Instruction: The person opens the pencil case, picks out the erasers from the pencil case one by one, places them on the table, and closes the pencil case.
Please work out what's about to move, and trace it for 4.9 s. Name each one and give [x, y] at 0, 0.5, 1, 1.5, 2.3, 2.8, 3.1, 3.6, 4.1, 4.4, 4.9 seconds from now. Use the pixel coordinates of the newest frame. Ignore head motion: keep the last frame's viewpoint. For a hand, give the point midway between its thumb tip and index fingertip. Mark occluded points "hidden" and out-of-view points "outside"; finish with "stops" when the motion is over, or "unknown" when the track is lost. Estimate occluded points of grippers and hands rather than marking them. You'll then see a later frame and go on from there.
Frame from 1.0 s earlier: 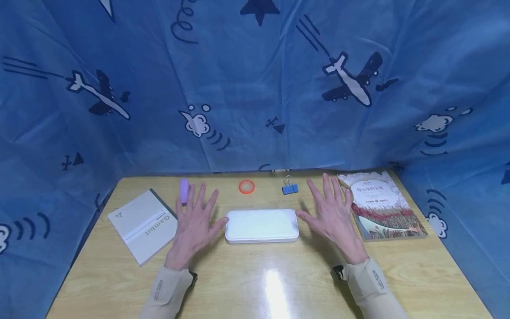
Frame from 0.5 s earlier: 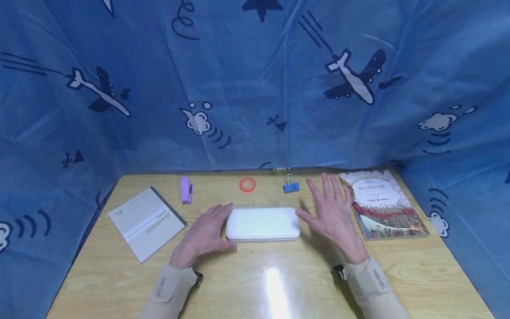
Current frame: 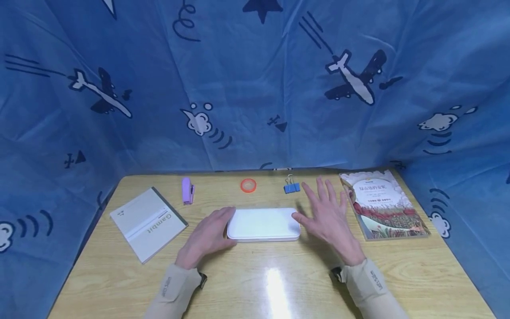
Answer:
white pencil case: [264, 224] [263, 224] [262, 224] [263, 224] [262, 223] [263, 221] [263, 217] [263, 214] stops
right hand: [295, 196] [271, 215] [266, 230] [272, 225] [271, 226] [268, 204] [270, 191] [284, 185] [286, 184] [283, 185] [253, 211]

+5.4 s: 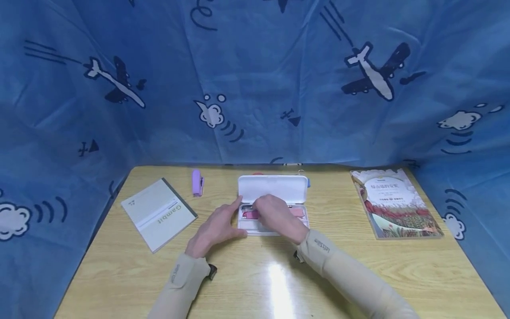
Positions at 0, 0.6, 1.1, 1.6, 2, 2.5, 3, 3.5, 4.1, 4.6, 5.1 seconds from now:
magenta eraser: [252, 214] [261, 209] [306, 200] [327, 205] [323, 209] stops
pink eraser: [274, 213] [274, 213] [274, 213] [274, 213] [274, 213] [274, 213] [274, 213] [274, 213] [274, 213] [274, 213] [284, 210]
right hand: [260, 213] [268, 209] [308, 202] [329, 204] [325, 207] [324, 208] [314, 199] [287, 207] [276, 211] [278, 211] [287, 207]

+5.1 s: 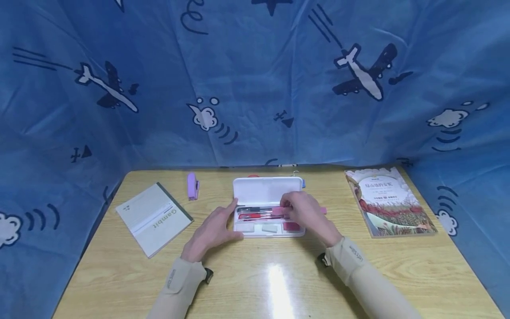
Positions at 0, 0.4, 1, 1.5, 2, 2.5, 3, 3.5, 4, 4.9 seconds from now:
pink eraser: [280, 211] [310, 204] [342, 208] stops
salmon pink eraser: [291, 213] [291, 213] [291, 213] [291, 213] [291, 213] [291, 213] [291, 213] [291, 213] [291, 212] [326, 215]
right hand: [283, 208] [310, 201] [341, 205] [344, 208] [342, 206] [324, 202] [294, 206] [289, 211] [291, 210] [324, 213]

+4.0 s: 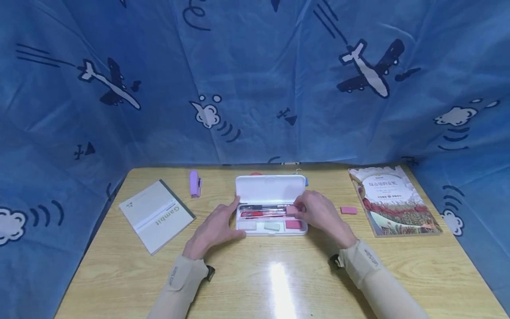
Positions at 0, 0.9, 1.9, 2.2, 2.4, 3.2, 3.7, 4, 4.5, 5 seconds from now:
salmon pink eraser: [293, 210] [329, 214] [325, 226] stops
right hand: [293, 209] [327, 212] [325, 224] [325, 225] [324, 225] [264, 215] [255, 219] [253, 220] [252, 223] [258, 222]

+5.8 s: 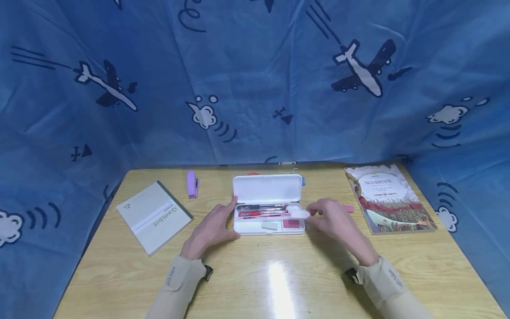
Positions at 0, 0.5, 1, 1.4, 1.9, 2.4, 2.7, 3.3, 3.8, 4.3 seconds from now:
white eraser: [300, 214] [345, 221] [351, 224] stops
pale green eraser: [269, 226] [269, 226] [269, 226] [269, 226] [269, 226] [269, 226] [269, 226] [268, 226] [269, 224] [304, 226]
right hand: [304, 213] [346, 219] [352, 222] [348, 219] [309, 211] [276, 219] [277, 220] [281, 219] [277, 220] [305, 222]

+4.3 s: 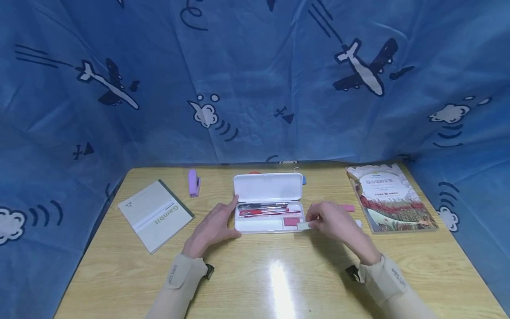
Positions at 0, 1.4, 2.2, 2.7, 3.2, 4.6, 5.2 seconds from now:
pale green eraser: [305, 225] [328, 241] hidden hidden hidden hidden [329, 241]
deep pink eraser: [292, 222] [292, 222] [292, 222] [291, 221] [291, 221] [304, 219] [345, 229]
right hand: [306, 221] [328, 237] [297, 217] [299, 219] [296, 218] [308, 218] [348, 227]

